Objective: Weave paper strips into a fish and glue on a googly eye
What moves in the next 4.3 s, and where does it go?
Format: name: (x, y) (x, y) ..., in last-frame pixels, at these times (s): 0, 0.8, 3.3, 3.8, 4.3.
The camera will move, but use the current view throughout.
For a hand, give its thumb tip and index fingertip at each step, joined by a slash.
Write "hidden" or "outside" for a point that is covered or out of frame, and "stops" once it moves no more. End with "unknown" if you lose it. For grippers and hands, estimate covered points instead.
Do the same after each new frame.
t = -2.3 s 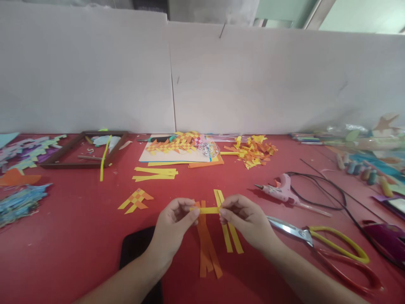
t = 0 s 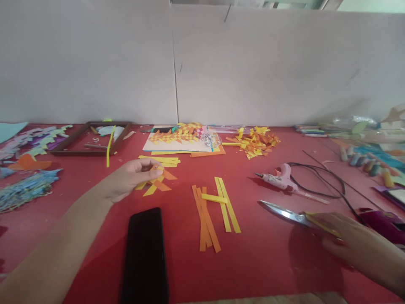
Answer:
woven paper fish: (156, 177) (178, 178) (177, 186) stops
scissors with yellow and red handles: (306, 220) (302, 198) (227, 222) stops
left hand: (164, 174)/(160, 171) (182, 182)/(174, 171) (180, 182)/(184, 185) stops
right hand: (322, 233)/(304, 219) (292, 207)/(302, 202) (230, 240)/(245, 247) (226, 243)/(244, 250) (224, 246)/(251, 244)

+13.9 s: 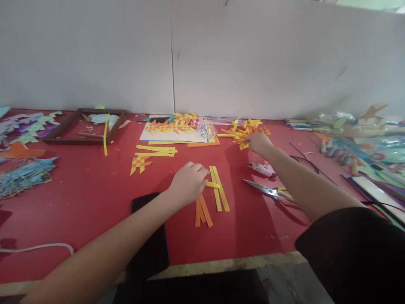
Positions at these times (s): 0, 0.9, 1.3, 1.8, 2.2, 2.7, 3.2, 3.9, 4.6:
yellow paper strip: (213, 185) (187, 172) (182, 176) stops
yellow paper strip: (216, 191) (216, 191) (216, 190) (212, 180) (210, 190) (213, 187) (212, 189) (206, 186) (205, 184)
left hand: (205, 179)/(205, 177) (185, 172)/(186, 167) (179, 177)/(180, 173) (185, 175)/(185, 173) (209, 207)/(203, 195) (204, 201)/(202, 209) (205, 202)/(200, 194) (199, 189)/(198, 188) (198, 188)/(196, 184)
right hand: (242, 141)/(243, 135) (218, 168)/(214, 164) (213, 178)/(210, 168) (217, 174)/(215, 174) (212, 182)/(212, 168) (205, 199)/(202, 175) (211, 190)/(206, 187) (208, 194)/(206, 180) (209, 188)/(210, 180)

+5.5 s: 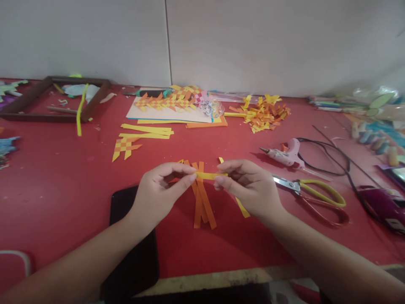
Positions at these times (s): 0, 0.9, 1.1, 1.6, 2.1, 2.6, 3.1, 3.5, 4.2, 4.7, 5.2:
yellow paper strip: (209, 176) (207, 172) (208, 175) (189, 165) (181, 167) (178, 167) (184, 161) stops
yellow paper strip: (240, 205) (240, 205) (240, 205) (240, 205) (240, 205) (237, 185) (216, 183) (210, 180) (206, 178) stops
orange paper strip: (205, 198) (205, 198) (205, 198) (198, 179) (214, 178) (215, 182) stops
pair of orange paper strips: (198, 196) (198, 196) (198, 196) (195, 188) (210, 176) (209, 171) stops
left hand: (196, 177)/(192, 173) (191, 171)/(189, 164) (192, 174)/(191, 164) (179, 172)/(178, 172) (176, 175)/(172, 175) (179, 172)/(176, 171) (211, 199)/(203, 179) (199, 182)/(194, 181) (194, 178)/(188, 174) stops
right hand: (217, 177)/(219, 171) (222, 169)/(227, 168) (220, 172)/(227, 173) (201, 205)/(197, 204) (223, 170)/(215, 169) (231, 189)/(222, 170) (215, 184)/(214, 184) (216, 180)/(221, 165) (217, 181)/(223, 167) (220, 177)/(225, 165) (221, 173)/(235, 171)

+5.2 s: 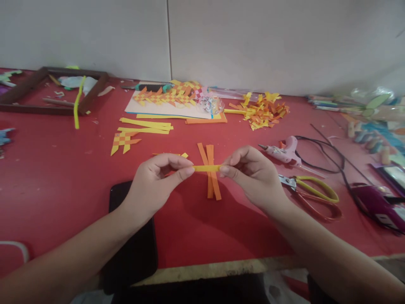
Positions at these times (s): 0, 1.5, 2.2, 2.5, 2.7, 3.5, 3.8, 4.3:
yellow paper strip: (207, 169) (171, 161) stops
orange paper strip: (214, 177) (212, 174) (205, 171) (206, 170) (206, 170) (209, 170) (208, 171) (210, 207)
left hand: (193, 170)/(188, 167) (204, 185)/(199, 172) (197, 171)/(194, 166) (196, 172)/(192, 165) (195, 171)/(191, 164) (197, 172)/(192, 167) (196, 174)/(192, 168) (203, 200)/(204, 191)
right hand: (220, 167)/(234, 165) (213, 180)/(218, 173) (216, 175)/(221, 167) (215, 175)/(221, 168) (216, 175)/(221, 168) (222, 169)/(229, 166) (221, 168)/(229, 168) (214, 171)/(216, 155)

